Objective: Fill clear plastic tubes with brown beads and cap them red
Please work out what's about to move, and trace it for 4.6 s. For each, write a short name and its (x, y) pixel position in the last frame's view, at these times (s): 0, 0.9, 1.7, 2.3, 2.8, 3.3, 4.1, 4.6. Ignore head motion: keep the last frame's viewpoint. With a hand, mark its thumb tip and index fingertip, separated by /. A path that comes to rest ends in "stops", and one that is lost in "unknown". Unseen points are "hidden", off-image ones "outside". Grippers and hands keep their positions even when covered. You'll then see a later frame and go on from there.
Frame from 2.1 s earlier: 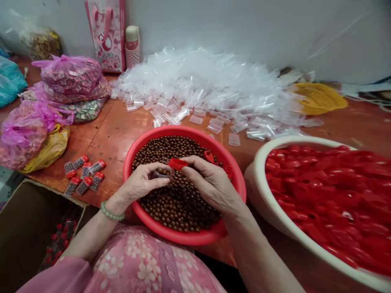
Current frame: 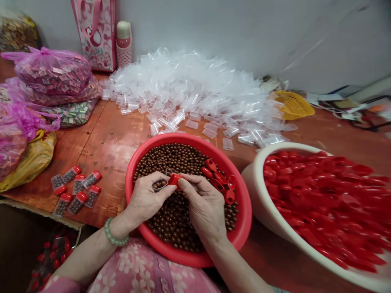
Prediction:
clear tube of brown beads: (160, 185) (164, 186) (158, 188) (155, 182) (153, 192) (116, 188) (73, 183) (73, 183)
red plastic cap: (175, 180) (175, 175) (160, 180) (155, 176) (156, 179) (119, 177) (77, 175) (77, 175)
left hand: (177, 186)/(176, 187) (183, 195)/(184, 193) (181, 200)/(164, 201) (178, 192)/(166, 193) (155, 166)/(162, 195) unknown
right hand: (179, 181)/(179, 176) (176, 178)/(176, 170) (163, 185)/(160, 181) (151, 194)/(153, 170) (152, 194)/(153, 173) (150, 199)/(146, 177) (168, 175)/(166, 164) (170, 176)/(166, 162)

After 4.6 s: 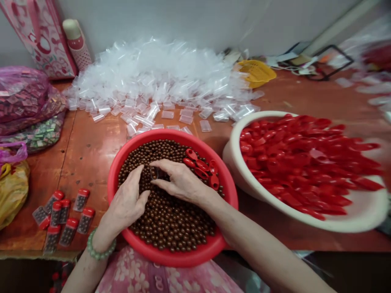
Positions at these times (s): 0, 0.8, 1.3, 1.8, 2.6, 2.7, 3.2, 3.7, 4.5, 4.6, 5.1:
clear tube of brown beads: (155, 173) (141, 184) (143, 191) (141, 186) (140, 186) (140, 185) (139, 182) stops
red plastic cap: (192, 155) (189, 155) (149, 179) (156, 178) (141, 176) (140, 176) (147, 173) (151, 169) (138, 173) (139, 174) (154, 169)
left hand: (145, 191)/(145, 166) (152, 192)/(148, 178) (156, 197)/(154, 175) (153, 194)/(150, 177) (153, 193)/(150, 177) (154, 193)/(150, 178) (152, 191)/(147, 175) (148, 193)/(147, 168) (148, 191)/(150, 173) stops
right hand: (153, 182)/(145, 169) (189, 159)/(190, 157) (157, 179)/(146, 176) (163, 179)/(155, 178) (150, 176)/(143, 176) (149, 177)/(142, 177) (157, 175)/(151, 173) (157, 169)/(153, 167) (147, 172)/(141, 173) (148, 172)/(143, 174) (161, 170)/(155, 170)

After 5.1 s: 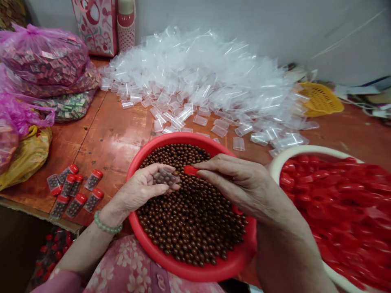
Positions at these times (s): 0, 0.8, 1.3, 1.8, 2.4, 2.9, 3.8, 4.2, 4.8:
clear tube of brown beads: (166, 177) (161, 174) (154, 172) (157, 177) (158, 176) (160, 176) (161, 179) stops
red plastic cap: (191, 170) (178, 170) (181, 179) (178, 180) (171, 187) (174, 166) (165, 169) (168, 173) (165, 168)
left hand: (174, 188)/(176, 171) (173, 186)/(168, 171) (172, 182)/(164, 172) (172, 185)/(168, 175) (164, 183)/(165, 172) (172, 185)/(169, 170) (169, 184)/(169, 176) (162, 189)/(171, 177) (176, 189)/(171, 178)
right hand: (196, 173)/(188, 171) (184, 172)/(181, 171) (183, 184)/(179, 177) (185, 169)/(179, 162) (167, 192)/(158, 180) (170, 171)/(172, 163) (163, 174)/(159, 171) (164, 177)/(161, 176) (151, 190)/(158, 162)

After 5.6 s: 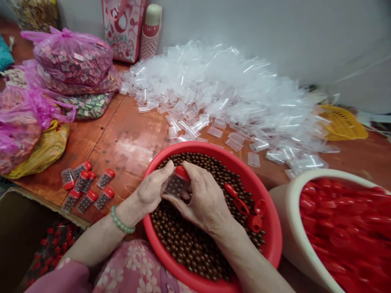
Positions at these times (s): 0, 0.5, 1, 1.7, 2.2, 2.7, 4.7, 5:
clear tube of brown beads: (176, 186) (167, 200) (123, 180) (70, 156) stops
red plastic cap: (182, 173) hidden hidden (77, 149) stops
bunch of empty clear tubes: hidden hidden (192, 128) (196, 130) (200, 132) (205, 129) (189, 184) (189, 184)
left hand: (180, 165)/(188, 181) (172, 179)/(187, 177) (104, 158)/(104, 153) (183, 143)/(189, 129) (192, 142)/(196, 131) unknown
right hand: (166, 192)/(180, 162) (165, 200)/(168, 178) (230, 178)/(230, 169) (203, 145)/(204, 123) (201, 143)/(193, 126) (196, 129)/(193, 121) unknown

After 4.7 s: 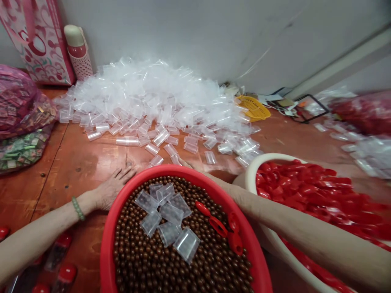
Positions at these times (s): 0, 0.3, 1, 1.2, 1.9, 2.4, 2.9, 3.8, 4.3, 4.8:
bunch of empty clear tubes: (165, 155) (162, 155) (160, 155) (159, 151) (181, 195) (178, 199) (172, 197) stops
clear tube of brown beads: (187, 244) (187, 244) (187, 244) (187, 244) (187, 244) (187, 244) (187, 244) (187, 244) (192, 240) (175, 277)
left hand: (132, 204)/(142, 179) (145, 174)/(150, 155) (152, 159)/(160, 149) (149, 156)/(158, 145) (162, 192)/(185, 182) (159, 209)/(185, 191) (174, 275)/(197, 232) outside/(174, 271) outside/(177, 271) outside/(173, 256)

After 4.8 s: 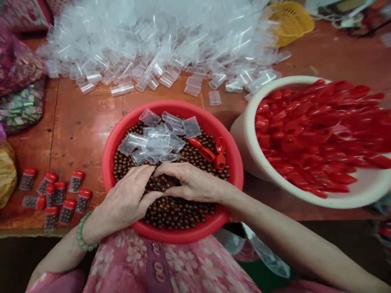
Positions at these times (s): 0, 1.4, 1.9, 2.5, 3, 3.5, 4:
clear tube of brown beads: (159, 182) (153, 175) (141, 169) (138, 170) (142, 176) (146, 179) (141, 174)
red plastic cap: (201, 148) (197, 140) (163, 177) (169, 185) (164, 195) (168, 191) (172, 264)
left hand: (158, 194)/(157, 169) (164, 182)/(164, 174) (161, 177)/(157, 169) (157, 177)/(152, 175) (158, 183)/(153, 181) (161, 191)/(157, 183) (146, 194)/(154, 169)
right hand: (165, 191)/(153, 181) (206, 152)/(200, 143) (179, 183)/(161, 179) (180, 184)/(169, 185) (163, 206)/(171, 197) (172, 186)/(167, 179) (176, 273)/(176, 265)

